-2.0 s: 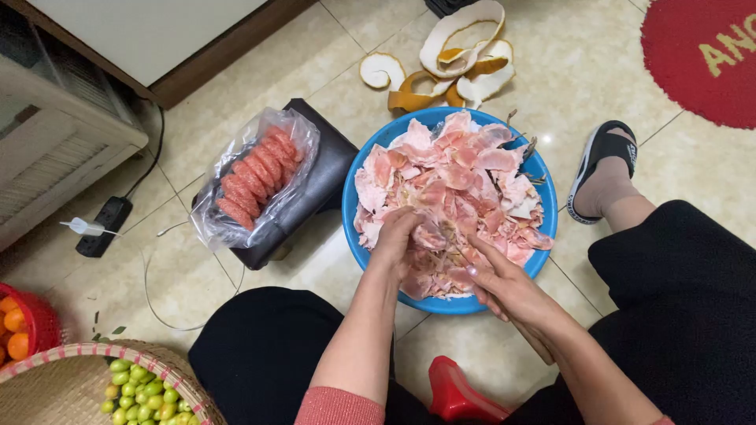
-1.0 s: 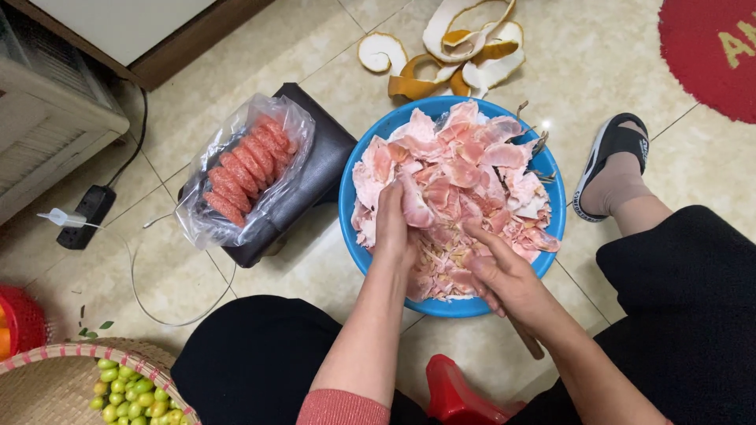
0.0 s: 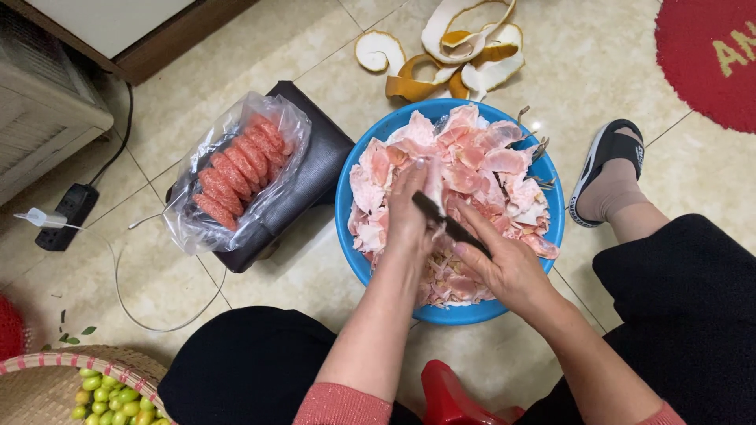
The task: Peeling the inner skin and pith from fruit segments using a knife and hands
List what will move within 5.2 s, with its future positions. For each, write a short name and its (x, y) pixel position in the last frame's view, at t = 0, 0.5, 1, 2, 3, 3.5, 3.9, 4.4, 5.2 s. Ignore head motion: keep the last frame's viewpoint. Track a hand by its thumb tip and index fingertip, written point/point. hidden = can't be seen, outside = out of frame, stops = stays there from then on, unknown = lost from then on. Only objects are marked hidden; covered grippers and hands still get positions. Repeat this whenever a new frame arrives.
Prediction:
wooden-handled knife: (467, 238) (468, 230) (512, 207) (441, 257) stops
pink pomelo segment: (433, 191) (444, 195) (444, 204) (431, 197) (446, 196) (446, 199) (422, 194) (425, 191) (422, 196)
left hand: (419, 158)/(427, 164) (436, 164)/(435, 181) (447, 170)/(442, 187) (416, 165)/(437, 170) (442, 163)/(461, 182) (435, 177)/(445, 169) (411, 169)/(415, 160) (407, 171)/(406, 162) (393, 175)/(398, 169)
right hand: (451, 248)/(450, 201) (458, 243)/(452, 194) (502, 172)/(491, 154) (455, 219)/(454, 216) (468, 188)/(466, 187) (467, 192)/(464, 194) (445, 212)/(444, 211) (443, 219)/(442, 213) (443, 221)/(443, 213)

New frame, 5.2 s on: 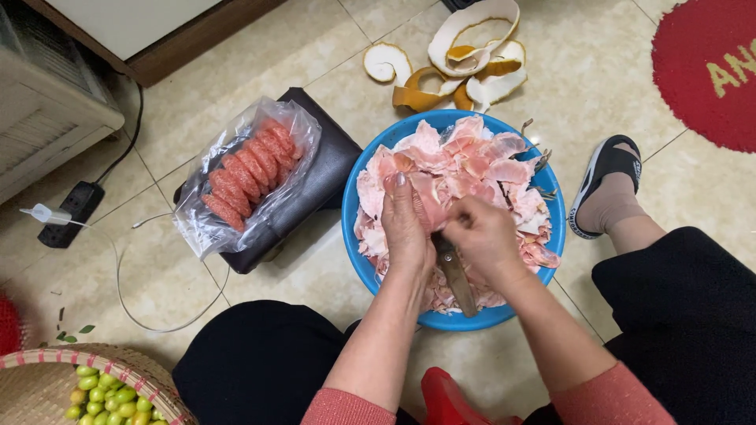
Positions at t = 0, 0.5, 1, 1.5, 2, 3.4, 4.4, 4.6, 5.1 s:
pink pomelo segment: (428, 203) (431, 209) (437, 211) (429, 214) (431, 194) (447, 200) (445, 207) (446, 206) (456, 212)
left hand: (400, 182)/(405, 177) (422, 180)/(422, 175) (430, 173)/(432, 185) (417, 184)/(429, 191) (411, 185)/(398, 184) (446, 206)/(433, 184) (428, 198)/(439, 194) (431, 202)/(440, 186) (456, 203)/(456, 198)
right hand: (448, 228)/(448, 220) (453, 204)/(449, 175) (455, 173)/(462, 171) (454, 166)/(463, 171) (454, 213)/(455, 186) (481, 194)/(482, 184) (479, 197)/(477, 191) (476, 198)/(476, 192) (477, 207)/(470, 198)

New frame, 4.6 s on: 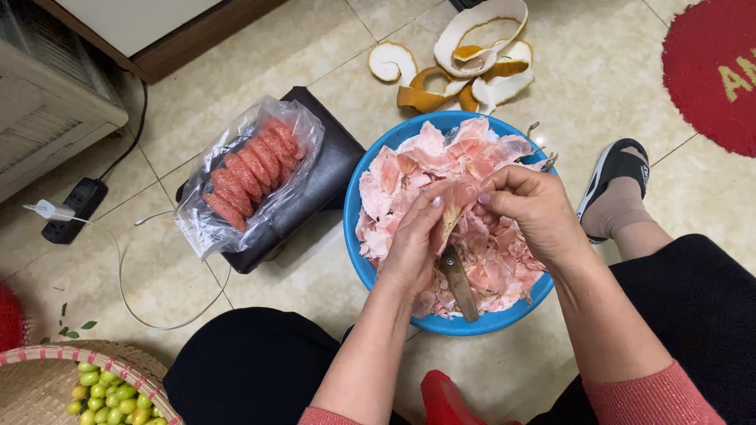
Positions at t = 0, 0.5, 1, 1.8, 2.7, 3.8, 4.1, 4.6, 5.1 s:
pink pomelo segment: (451, 207) (462, 212) (442, 212) (430, 200) (423, 202) (427, 202) (427, 203) (426, 203) (421, 212)
left hand: (437, 202)/(445, 185) (462, 204)/(462, 198) (429, 187)/(435, 181) (444, 203)/(415, 184) (444, 202)/(405, 186) (441, 201)/(405, 189) (439, 199)/(407, 188) (438, 198)/(403, 187) (393, 183)/(407, 183)
right hand: (482, 199)/(482, 193) (483, 208)/(477, 199) (456, 220)/(455, 213) (445, 238)/(443, 231) (451, 234)/(443, 227) (453, 236)/(447, 218) (448, 235)/(448, 211) (454, 234)/(451, 225) (450, 240)/(442, 218)

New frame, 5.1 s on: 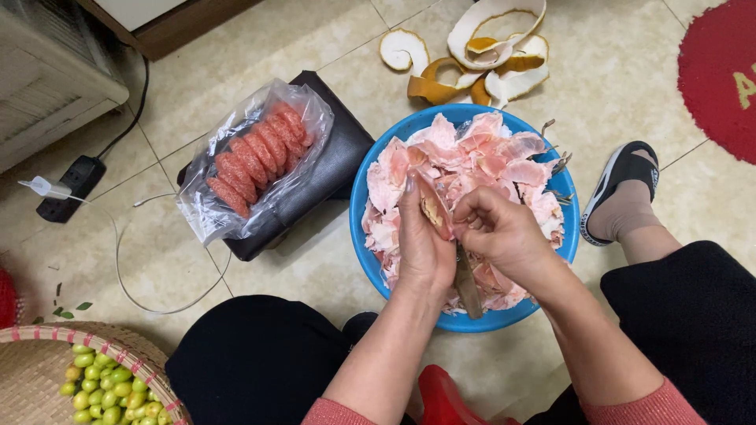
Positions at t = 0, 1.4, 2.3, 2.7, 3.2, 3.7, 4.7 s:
pink pomelo segment: (433, 207) (463, 217) (441, 214) (446, 213) (450, 216) (451, 223) (426, 214)
left hand: (408, 176)/(421, 176) (451, 193)/(458, 170) (407, 179)/(417, 160) (440, 181)/(417, 164) (451, 179)/(443, 184) (445, 189)/(465, 176) (408, 176)/(435, 166)
right hand: (460, 236)/(454, 214) (478, 206)/(471, 199) (486, 213)/(490, 208) (456, 230)/(470, 224) (500, 201)/(509, 192) (491, 189)/(498, 163) (502, 202)/(503, 203)

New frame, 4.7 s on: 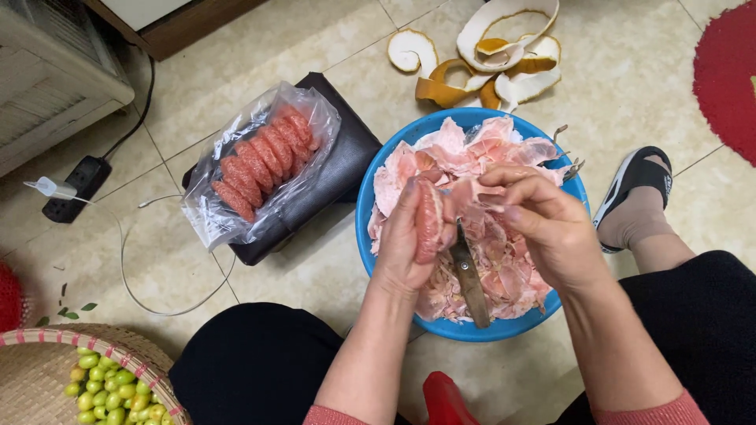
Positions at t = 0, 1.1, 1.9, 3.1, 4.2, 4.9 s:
pink pomelo segment: (429, 221) (437, 215) (452, 219) (449, 207) (457, 212) (449, 213)
left hand: (411, 182)/(438, 172) (419, 190)/(425, 169) (445, 198)/(441, 174) (465, 203)/(442, 169) (444, 197)/(437, 171) (434, 196)/(425, 171)
right hand: (506, 211)/(507, 211) (475, 222)/(476, 210) (464, 212)/(464, 203) (459, 215)/(467, 211) (474, 212)/(481, 199) (455, 226)/(459, 208)

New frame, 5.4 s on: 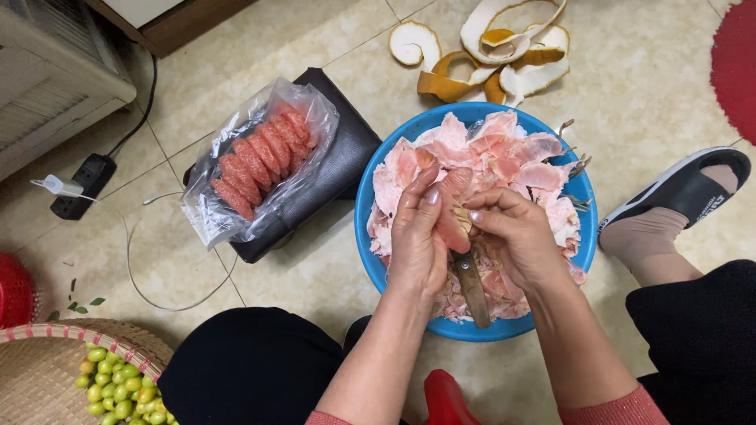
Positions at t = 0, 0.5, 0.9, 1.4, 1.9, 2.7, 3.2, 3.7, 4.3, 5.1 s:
pink pomelo segment: (452, 213) (444, 206) (439, 206) (440, 202) (443, 200) (434, 202) (442, 207) (436, 207) (429, 209) (429, 218)
left hand: (432, 195)/(428, 171) (431, 187)/(421, 162) (423, 188)/(416, 164) (435, 189)/(421, 162) (440, 194)/(426, 170) (416, 185)/(411, 161) (432, 189)/(424, 161) (417, 188)/(416, 164) (406, 186)/(407, 163) (402, 182)/(430, 161)
right hand: (474, 215)/(475, 202) (457, 217)/(462, 199) (462, 220)/(466, 203) (454, 228)/(456, 220) (452, 224)/(458, 214) (456, 233)/(454, 223) (458, 244)/(455, 240) (461, 234)/(459, 229) (473, 231)/(479, 218) (473, 247)/(472, 237)

